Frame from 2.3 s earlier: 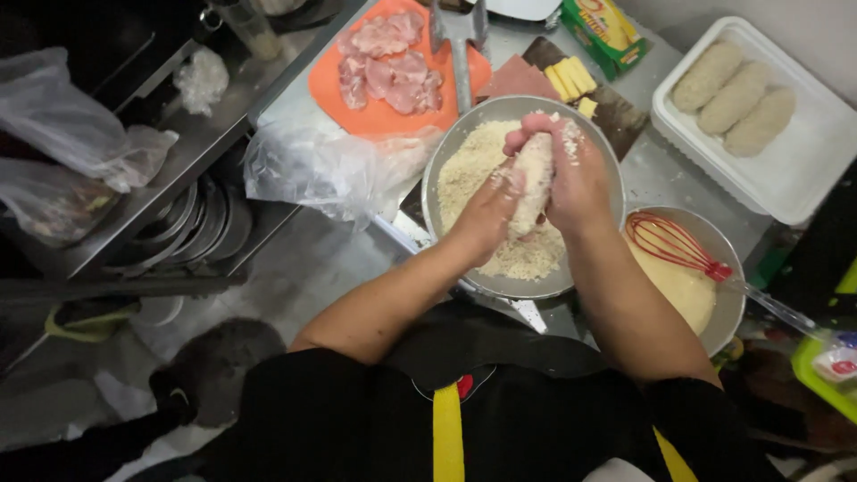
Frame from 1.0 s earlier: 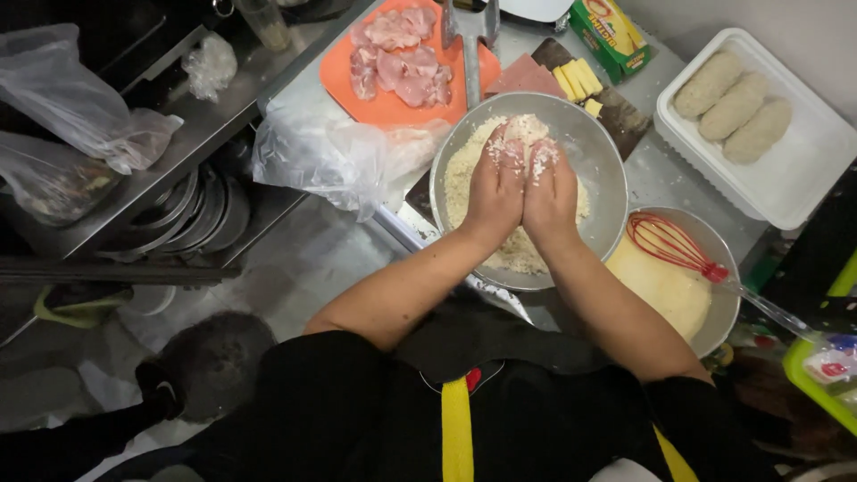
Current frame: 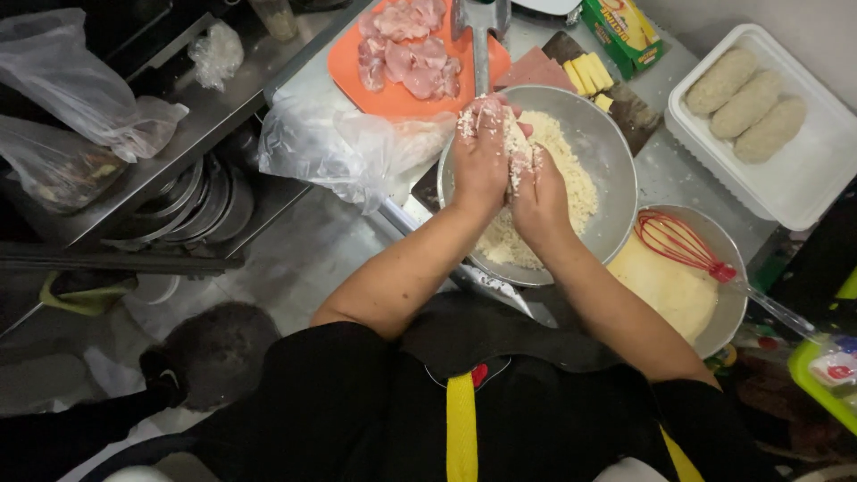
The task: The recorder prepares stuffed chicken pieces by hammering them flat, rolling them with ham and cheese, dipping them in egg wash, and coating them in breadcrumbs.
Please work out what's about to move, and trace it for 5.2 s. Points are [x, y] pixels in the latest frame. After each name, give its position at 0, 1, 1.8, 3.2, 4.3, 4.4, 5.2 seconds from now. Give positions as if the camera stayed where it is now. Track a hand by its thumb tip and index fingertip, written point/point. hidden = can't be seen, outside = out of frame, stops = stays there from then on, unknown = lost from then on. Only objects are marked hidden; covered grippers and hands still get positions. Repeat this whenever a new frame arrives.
breaded stuffed chicken roll: [516, 147] [517, 141] [508, 173] [535, 135] [569, 135] [572, 140] [572, 148]
left hand: [490, 108]/[503, 102] [492, 109]/[499, 95] [471, 113]/[492, 114] [503, 130]/[508, 101] [539, 142]/[536, 126] [549, 155]/[545, 135] [550, 119]/[560, 96]
right hand: [519, 161]/[513, 150] [516, 152]/[529, 110] [541, 149]/[501, 143] [549, 157]/[537, 119] [649, 97]/[606, 75] [650, 96]/[610, 89] [611, 96]/[611, 84]

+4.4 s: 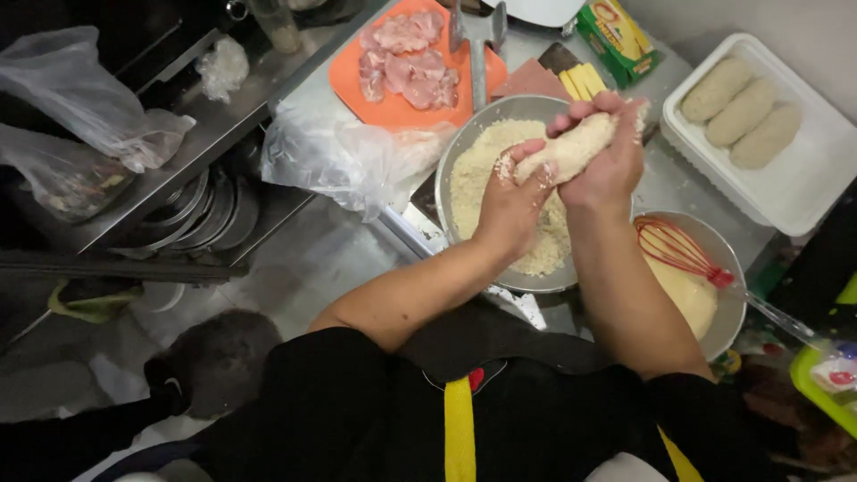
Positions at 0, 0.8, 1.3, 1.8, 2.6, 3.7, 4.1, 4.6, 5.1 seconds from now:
breaded stuffed chicken roll: [568, 150] [567, 157] [569, 162] [534, 155] [572, 187] [634, 182] [511, 171] [525, 182] [534, 161]
left hand: [546, 164]/[541, 145] [545, 129]/[556, 107] [548, 142]/[538, 109] [515, 133]/[531, 119] [519, 138]/[519, 119] [519, 230]/[543, 202] [501, 137]/[505, 119] [503, 179]/[512, 160] [517, 169]/[525, 138]
right hand: [644, 106]/[604, 100] [604, 107]/[605, 96] [622, 104]/[587, 106] [569, 133]/[553, 109] [606, 157]/[564, 151] [627, 168]/[629, 148] [522, 203]/[527, 158] [535, 210]/[532, 164] [542, 181]/[543, 138]

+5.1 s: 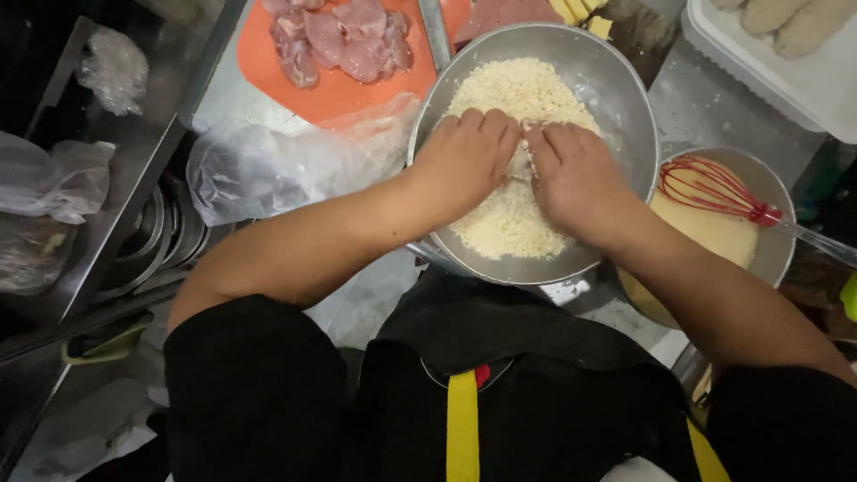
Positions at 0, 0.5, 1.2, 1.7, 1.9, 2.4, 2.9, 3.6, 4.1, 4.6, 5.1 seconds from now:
breaded stuffed chicken roll: [520, 158] [522, 167] [517, 166] [530, 177] [519, 177] [525, 178] [525, 176] [518, 195] [520, 171] [516, 169] [538, 199]
left hand: [500, 170]/[504, 130] [490, 201]/[494, 162] [502, 177]/[505, 148] [499, 211]/[512, 147] [501, 186]/[507, 150] [506, 198]/[507, 163] [514, 197]/[519, 141] [503, 186]/[488, 156] [498, 187]/[509, 138] [499, 182]/[505, 144] [505, 209]/[497, 165]
right hand: [533, 177]/[527, 129] [544, 195]/[531, 148] [523, 197]/[523, 143] [532, 208]/[537, 139] [518, 211]/[528, 148] [539, 194]/[531, 157] [524, 209]/[533, 138] [563, 182]/[551, 149] [521, 211]/[526, 135] [522, 199]/[522, 145] [599, 159]/[580, 138]

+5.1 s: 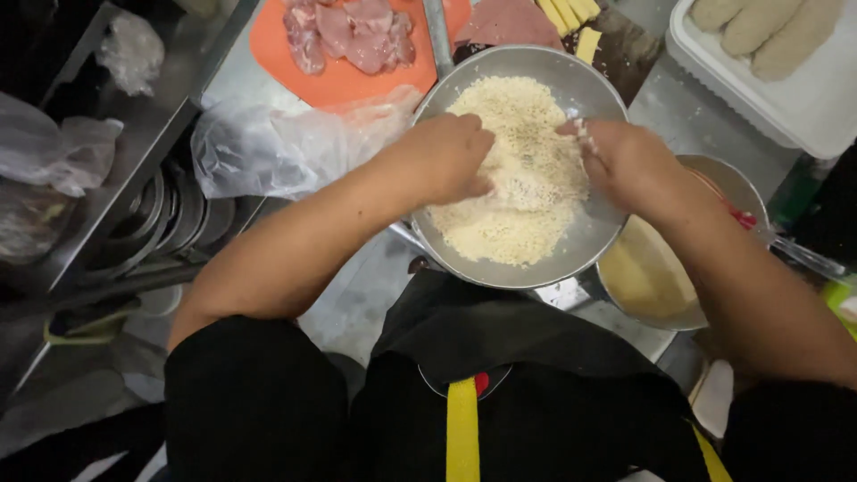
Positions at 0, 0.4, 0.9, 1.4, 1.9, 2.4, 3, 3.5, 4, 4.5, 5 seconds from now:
breaded stuffed chicken roll: [520, 189] [502, 190] [505, 182] [508, 189] [503, 194] [491, 186] [499, 176] [495, 180] [509, 180] [500, 177] [501, 176]
left hand: [487, 196]/[482, 155] [488, 200]/[491, 165] [493, 210]/[476, 175] [500, 217]/[503, 165] [497, 152]/[476, 135] [484, 208]/[477, 173] [481, 178]/[461, 164] [490, 206]/[485, 160] [486, 189]/[475, 156] [487, 186]/[488, 147] [485, 192]/[480, 151]
right hand: [577, 155]/[561, 135] [507, 222]/[508, 165] [529, 191]/[518, 166] [517, 215]/[519, 164] [555, 154]/[545, 144] [504, 219]/[501, 162] [536, 157]/[534, 149] [511, 205]/[502, 157] [546, 181]/[541, 150] [509, 204]/[503, 147] [519, 185]/[510, 152]

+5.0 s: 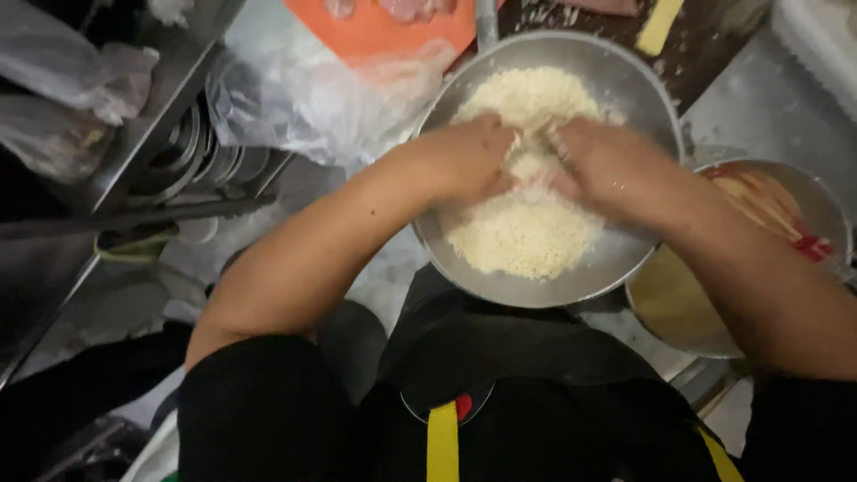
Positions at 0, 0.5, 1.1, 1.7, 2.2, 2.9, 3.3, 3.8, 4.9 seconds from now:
breaded stuffed chicken roll: [532, 169] [535, 164] [525, 161] [526, 162] [516, 184] [509, 187] [511, 186] [514, 182] [516, 168]
left hand: [509, 186]/[512, 139] [488, 189]/[498, 135] [489, 160]/[499, 142] [501, 180]/[507, 145] [478, 205]/[495, 163] [479, 212]/[491, 169] [489, 203]/[497, 167] [492, 203]/[506, 163] [493, 197]/[509, 141]
right hand: [547, 185]/[545, 145] [571, 190]/[580, 138] [523, 193]/[541, 135] [523, 192]/[529, 152] [529, 221]/[532, 168] [519, 223]/[518, 174] [508, 221]/[521, 170] [521, 213]/[517, 168] [512, 206]/[525, 137]

